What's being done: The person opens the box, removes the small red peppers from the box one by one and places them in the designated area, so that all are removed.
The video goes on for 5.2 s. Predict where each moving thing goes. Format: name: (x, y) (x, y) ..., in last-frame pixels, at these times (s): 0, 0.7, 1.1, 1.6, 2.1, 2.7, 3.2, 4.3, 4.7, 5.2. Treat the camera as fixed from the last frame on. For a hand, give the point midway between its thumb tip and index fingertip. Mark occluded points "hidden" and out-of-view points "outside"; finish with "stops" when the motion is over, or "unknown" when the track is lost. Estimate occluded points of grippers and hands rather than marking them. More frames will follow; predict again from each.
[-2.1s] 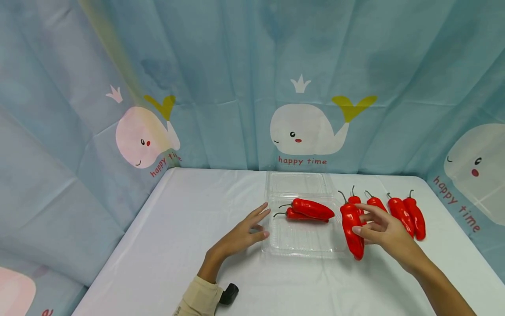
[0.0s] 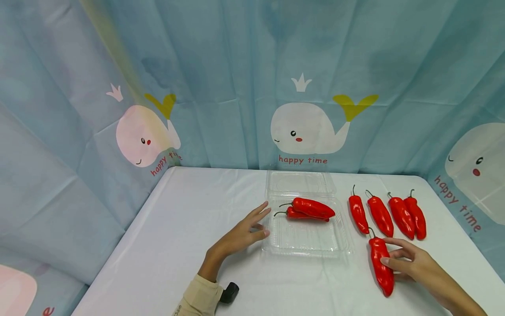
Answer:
red pepper: (313, 208) (313, 208) (313, 208) (313, 208) (313, 208) (313, 208) (313, 208) (311, 208) (308, 218) (307, 218)
red pepper: (305, 216) (305, 216) (305, 216) (305, 216) (305, 216) (305, 216) (305, 216) (305, 216) (307, 232) (308, 238)
right hand: (381, 252) (381, 251) (380, 241) (366, 226) (347, 216) (326, 212) (313, 211) (307, 209) (306, 212) (303, 216)

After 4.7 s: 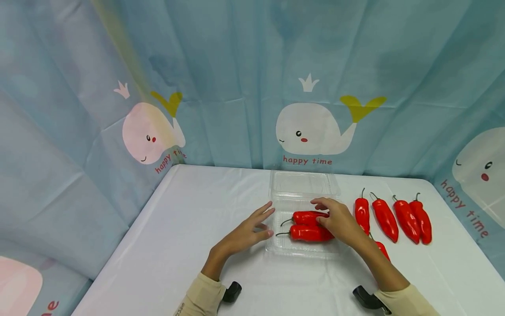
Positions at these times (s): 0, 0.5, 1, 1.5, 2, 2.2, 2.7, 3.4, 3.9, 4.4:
red pepper: (312, 219) (310, 219) (310, 220) (309, 220) (310, 213) (312, 211) (320, 209) (340, 218) (362, 225) (385, 237)
right hand: (310, 213) (306, 217) (304, 220) (304, 220) (306, 212) (309, 209) (318, 204) (341, 210) (363, 218) (388, 230)

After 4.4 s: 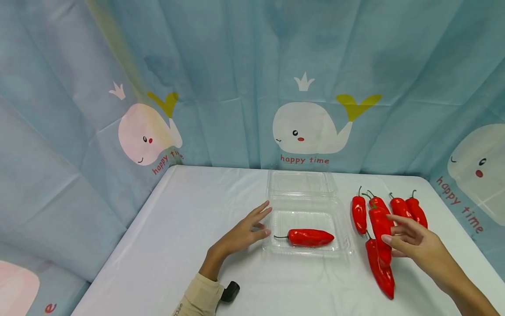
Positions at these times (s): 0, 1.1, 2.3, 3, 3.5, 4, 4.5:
red pepper: (382, 234) (405, 259) (413, 269) stops
right hand: (384, 228) (409, 252) (419, 266) (417, 262) (414, 247) (393, 231) (363, 228)

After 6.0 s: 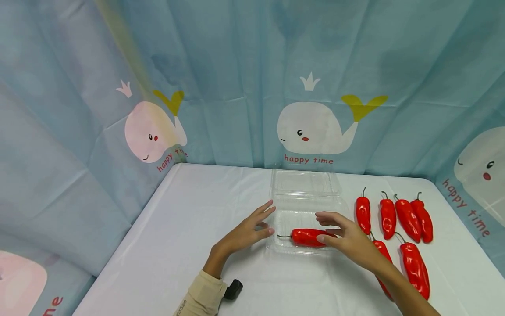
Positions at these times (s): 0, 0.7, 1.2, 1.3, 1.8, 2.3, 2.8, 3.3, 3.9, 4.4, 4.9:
red pepper: (312, 238) (312, 238) (312, 239) (312, 239) (312, 240) (312, 238) (314, 232) (321, 222) (337, 222) (357, 226) (375, 232)
right hand: (313, 228) (304, 231) (302, 233) (303, 234) (302, 239) (304, 237) (307, 229) (316, 213) (334, 210) (355, 213) (374, 220)

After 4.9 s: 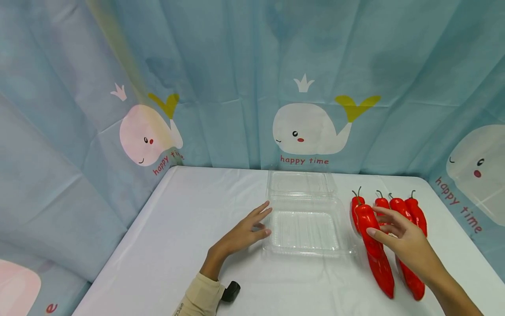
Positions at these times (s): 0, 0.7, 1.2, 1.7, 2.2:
red pepper: (370, 231) (400, 241) (421, 250) (432, 261) (436, 269)
right hand: (369, 219) (401, 227) (425, 237) (437, 251) (439, 261)

